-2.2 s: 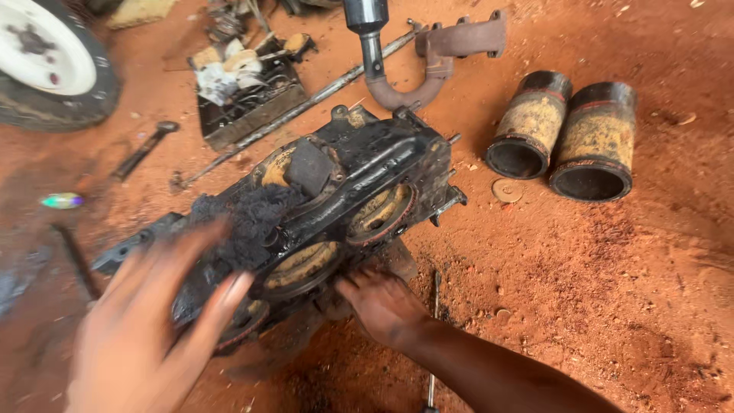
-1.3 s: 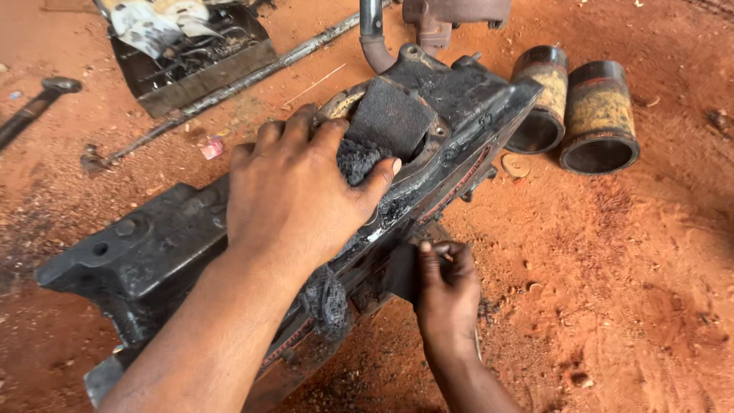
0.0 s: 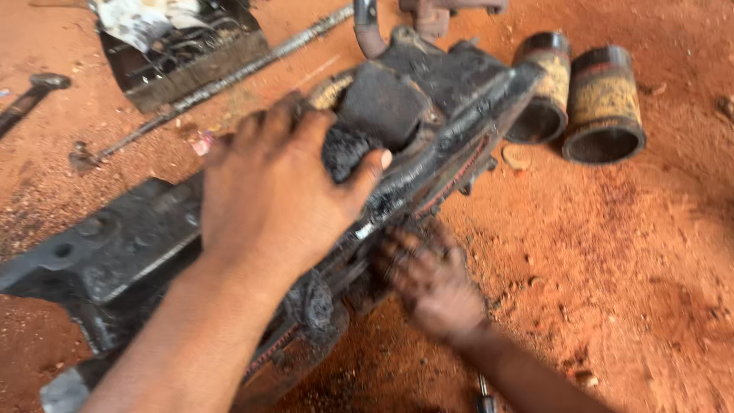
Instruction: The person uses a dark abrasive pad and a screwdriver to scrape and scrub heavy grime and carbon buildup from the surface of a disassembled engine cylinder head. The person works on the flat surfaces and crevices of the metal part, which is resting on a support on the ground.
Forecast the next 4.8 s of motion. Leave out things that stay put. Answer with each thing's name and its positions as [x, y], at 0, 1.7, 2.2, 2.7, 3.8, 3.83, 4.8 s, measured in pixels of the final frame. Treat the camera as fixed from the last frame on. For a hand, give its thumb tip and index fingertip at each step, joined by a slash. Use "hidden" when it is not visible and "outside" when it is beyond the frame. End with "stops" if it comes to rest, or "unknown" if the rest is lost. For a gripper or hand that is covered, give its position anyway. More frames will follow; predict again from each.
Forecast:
dark folded abrasive pad: hidden [381, 233] [384, 242] [330, 328] [480, 120] [466, 96] [502, 169]
left hand: [384, 162]/[317, 116] [383, 179]/[336, 156] [386, 176]/[335, 148] [380, 181]/[338, 162] [385, 53]/[350, 76] [391, 46]/[361, 75] [450, 184]/[457, 184]
right hand: [399, 292]/[373, 261] [375, 282]/[372, 254] [387, 291]/[363, 267] [317, 320]/[318, 292] [464, 140]/[490, 128] [459, 117]/[481, 100] [511, 194]/[501, 135]

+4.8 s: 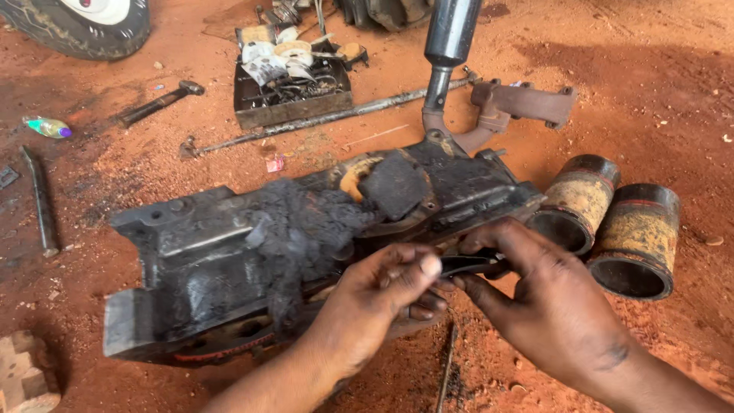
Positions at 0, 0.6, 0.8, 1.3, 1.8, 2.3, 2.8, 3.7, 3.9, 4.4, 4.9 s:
dark folded abrasive pad: [462, 265] [439, 312] [423, 328] [370, 288] [375, 292] [384, 285] [391, 291] [385, 281] [381, 291] stops
left hand: [421, 262]/[434, 264] [455, 354]/[420, 318] [424, 342]/[411, 322] [365, 303]/[358, 292] [375, 303]/[367, 295] [382, 300]/[373, 282] [388, 306]/[380, 286] [387, 289]/[380, 278] [386, 287]/[384, 276] [371, 294]/[366, 275] [382, 294]/[370, 284]
right hand: [458, 286]/[463, 240] [437, 301]/[444, 303] [419, 309]/[427, 316] [448, 243]/[461, 233] [505, 192]/[517, 191] [511, 197]/[523, 196] [474, 133]/[483, 135] [452, 141]/[453, 134] [335, 208]/[343, 180] [315, 206]/[337, 186] [323, 200]/[339, 184]

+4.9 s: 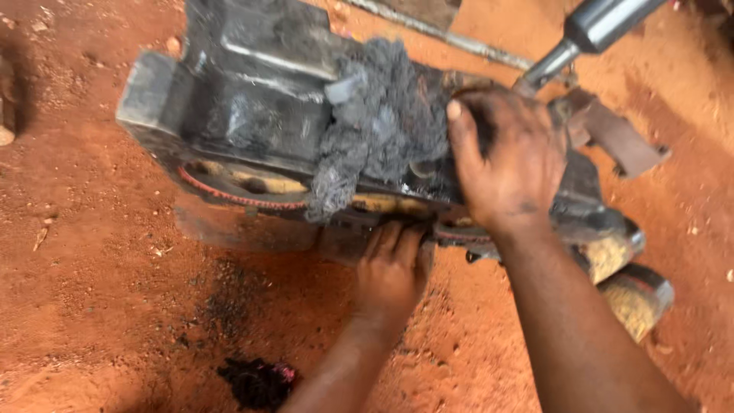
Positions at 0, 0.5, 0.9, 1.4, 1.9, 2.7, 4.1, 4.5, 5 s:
left hand: [422, 243]/[416, 227] [426, 239]/[433, 222] [416, 241]/[416, 215] [361, 245]/[377, 226] [367, 248]/[382, 225] [398, 242]/[395, 231] [378, 258]/[380, 256] [435, 249]/[437, 221] [375, 252]/[376, 255]
right hand: [453, 110]/[465, 104] [449, 111]/[465, 110] [454, 106]/[468, 107] [454, 107]/[468, 110] [453, 105]/[469, 109] [462, 101]/[477, 104] [456, 107]/[479, 105] [465, 105]/[481, 102] [472, 102]/[487, 103]

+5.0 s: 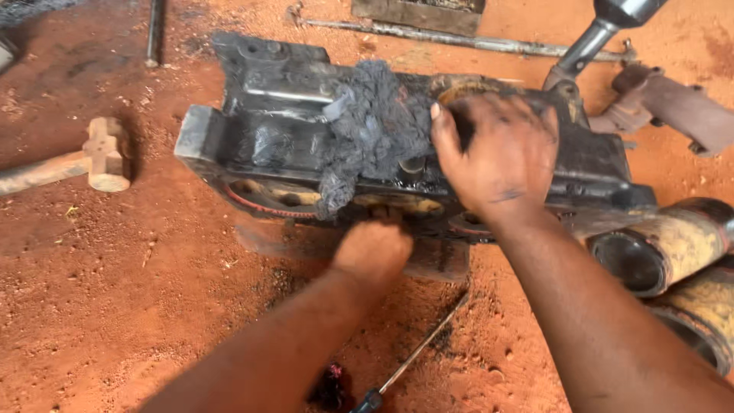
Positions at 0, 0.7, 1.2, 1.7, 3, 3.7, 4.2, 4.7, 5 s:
left hand: [392, 256]/[393, 259] [397, 257]/[401, 258] [393, 241]/[401, 219] [380, 251]/[390, 229] [389, 257]/[405, 228] [377, 248]/[392, 223] [406, 247]/[411, 225] [379, 249]/[390, 231] [383, 256]/[388, 244]
right hand: [443, 115]/[465, 114] [438, 119]/[463, 117] [438, 119]/[459, 117] [445, 117]/[462, 122] [445, 121]/[456, 127] [448, 120]/[459, 126] [448, 123]/[460, 128] [455, 120]/[468, 127] [451, 114]/[468, 121]

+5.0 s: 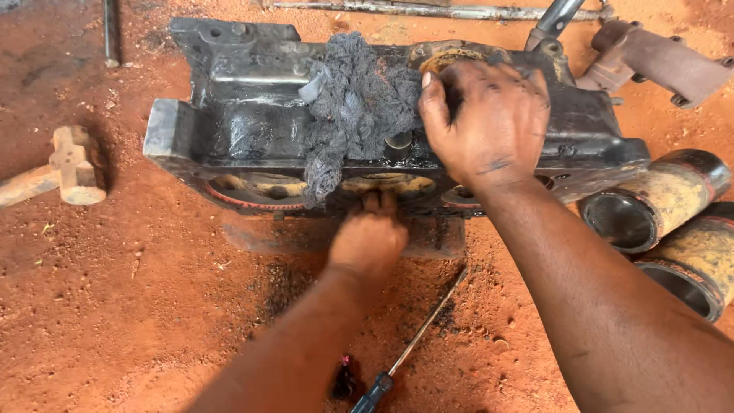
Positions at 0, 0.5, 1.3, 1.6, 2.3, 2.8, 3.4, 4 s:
dark folded abrasive pad: hidden hidden [355, 306] [335, 245] [342, 272] [372, 263] [372, 268] [398, 208]
left hand: [379, 241]/[383, 228] [390, 238]/[403, 214] [317, 305]/[339, 297] [362, 273]/[351, 254] [367, 250]/[354, 257] [357, 254]/[339, 244] [351, 265]/[356, 250] [240, 71]/[209, 36]
right hand: [431, 84]/[450, 90] [432, 87]/[449, 94] [435, 84]/[457, 78] [525, 138]/[506, 149] [371, 294]/[365, 281] [380, 282]/[382, 288] [365, 275]/[366, 263] [401, 232]/[391, 207]

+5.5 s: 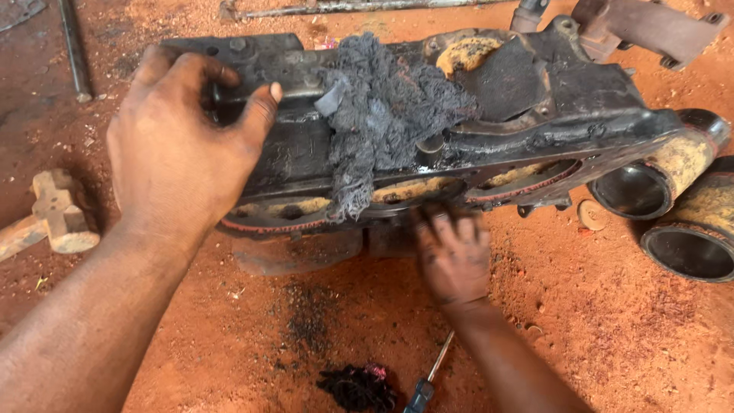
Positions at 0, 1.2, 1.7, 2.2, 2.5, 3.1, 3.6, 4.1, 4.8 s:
left hand: [264, 104]/[225, 94] [290, 93]/[239, 88] [292, 94]/[244, 95] [288, 89]/[241, 90] [281, 101]/[237, 86] [285, 108]/[232, 96] [293, 100]/[233, 83] [301, 103]/[245, 85] [295, 103]/[245, 90]
right hand: [438, 237]/[411, 207] [399, 226]/[388, 211] [365, 219]/[368, 206] [377, 240]/[376, 220] [432, 229]/[420, 211] [455, 244]/[450, 234] [366, 223]/[367, 218] [407, 228]/[397, 208] [399, 226]/[399, 198]

